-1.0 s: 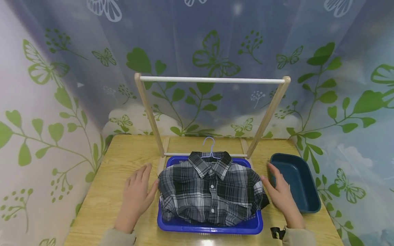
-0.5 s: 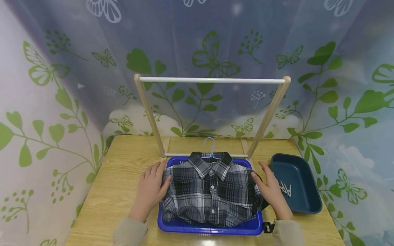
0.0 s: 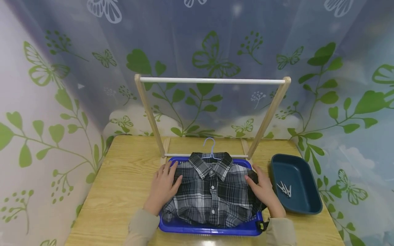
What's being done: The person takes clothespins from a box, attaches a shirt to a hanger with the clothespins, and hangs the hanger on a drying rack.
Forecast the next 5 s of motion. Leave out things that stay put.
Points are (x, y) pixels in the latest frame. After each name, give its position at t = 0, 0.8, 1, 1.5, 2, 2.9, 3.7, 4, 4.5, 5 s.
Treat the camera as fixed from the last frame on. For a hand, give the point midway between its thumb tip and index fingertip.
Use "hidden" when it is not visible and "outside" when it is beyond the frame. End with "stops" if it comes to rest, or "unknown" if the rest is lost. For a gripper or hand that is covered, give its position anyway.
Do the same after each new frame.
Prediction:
left hand: (181, 166) (182, 168) (182, 168) (181, 166) (177, 163) (174, 163) (170, 163) (169, 165) (163, 167) (157, 174)
right hand: (247, 168) (245, 170) (246, 170) (247, 168) (249, 167) (252, 167) (255, 172) (259, 175) (264, 178) (267, 179)

